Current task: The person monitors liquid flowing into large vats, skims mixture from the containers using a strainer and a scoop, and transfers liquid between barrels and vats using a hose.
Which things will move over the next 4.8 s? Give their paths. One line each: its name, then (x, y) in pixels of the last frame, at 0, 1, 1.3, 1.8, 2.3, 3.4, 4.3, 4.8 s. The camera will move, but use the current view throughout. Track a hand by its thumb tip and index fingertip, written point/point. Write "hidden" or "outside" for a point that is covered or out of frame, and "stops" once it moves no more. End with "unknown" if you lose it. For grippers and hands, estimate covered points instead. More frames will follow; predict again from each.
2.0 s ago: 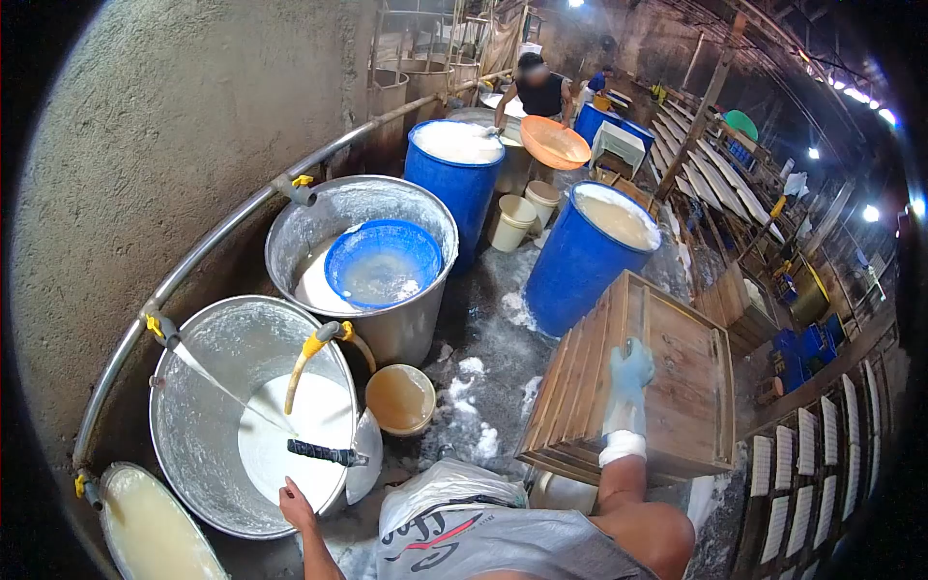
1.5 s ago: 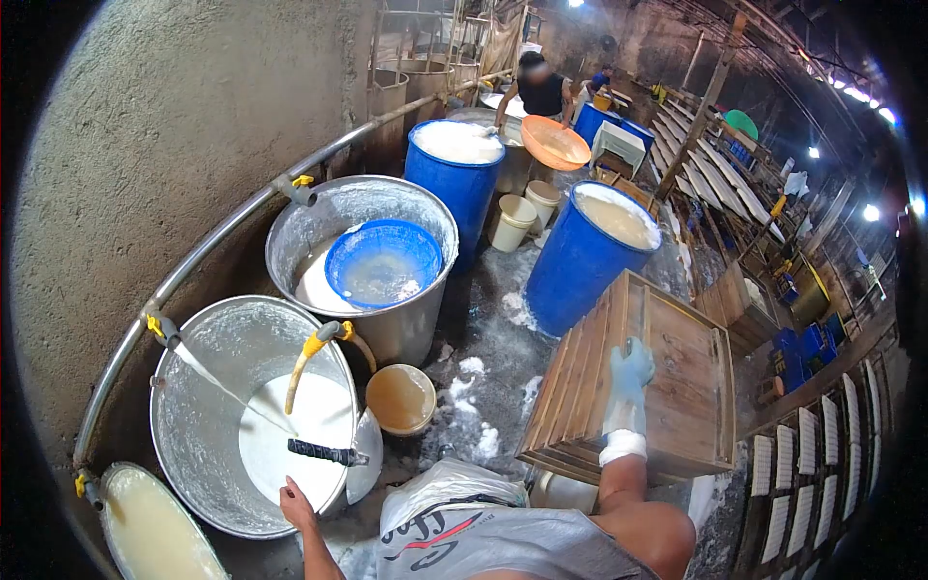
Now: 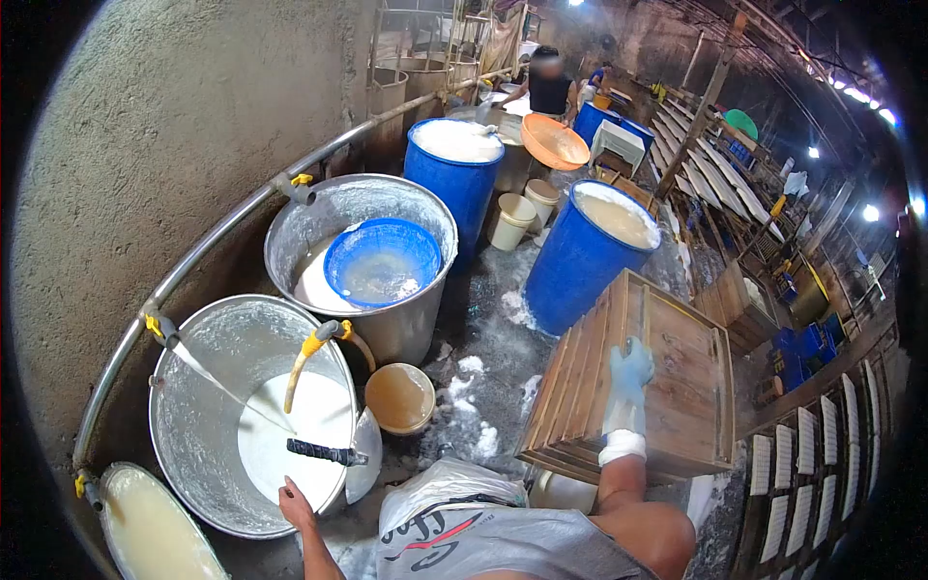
right hand: (616, 349)/(631, 339) (615, 350)/(631, 341) (615, 350)/(631, 341) (617, 349)/(633, 338) (617, 349)/(633, 339) (620, 345)/(632, 334) (485, 350)/(486, 340) (459, 393)/(467, 390)

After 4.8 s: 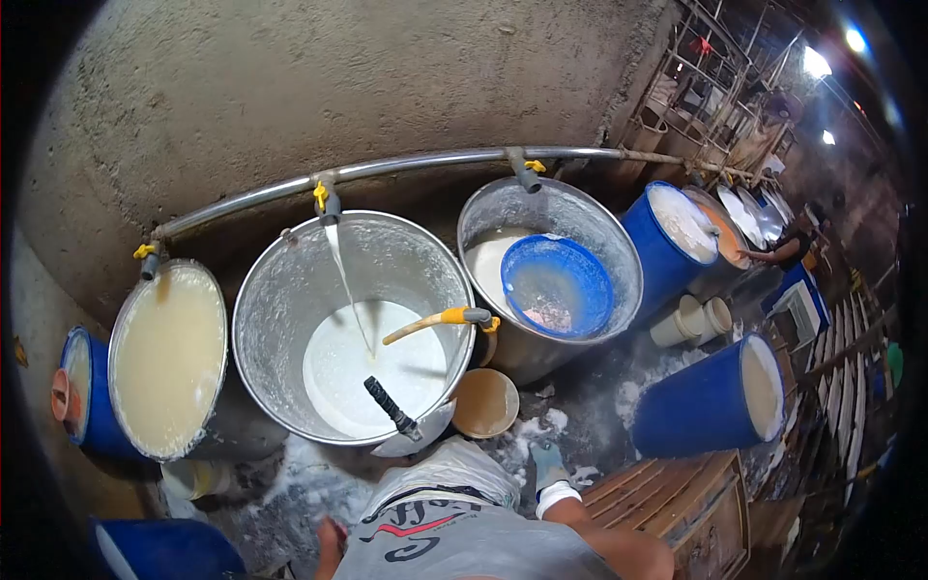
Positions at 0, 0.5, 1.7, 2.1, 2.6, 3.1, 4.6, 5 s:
metal scoop with black handle: (415, 434) (415, 434) (415, 434) (415, 434) (416, 432) (345, 496) (616, 260) (589, 268)
left hand: (323, 504)/(332, 516) (322, 481)/(332, 486) (345, 500)/(346, 504) (360, 441)/(365, 446) (392, 391)/(375, 398) (309, 452)/(288, 457) (560, 316)/(552, 305) (545, 302)/(539, 306)
right hand: (535, 444)/(542, 445) (522, 456)/(523, 462) (512, 449)/(513, 450) (503, 440)/(501, 441) (500, 421)/(496, 421) (474, 393)/(467, 392) (612, 289)/(611, 292) (594, 291)/(594, 293)

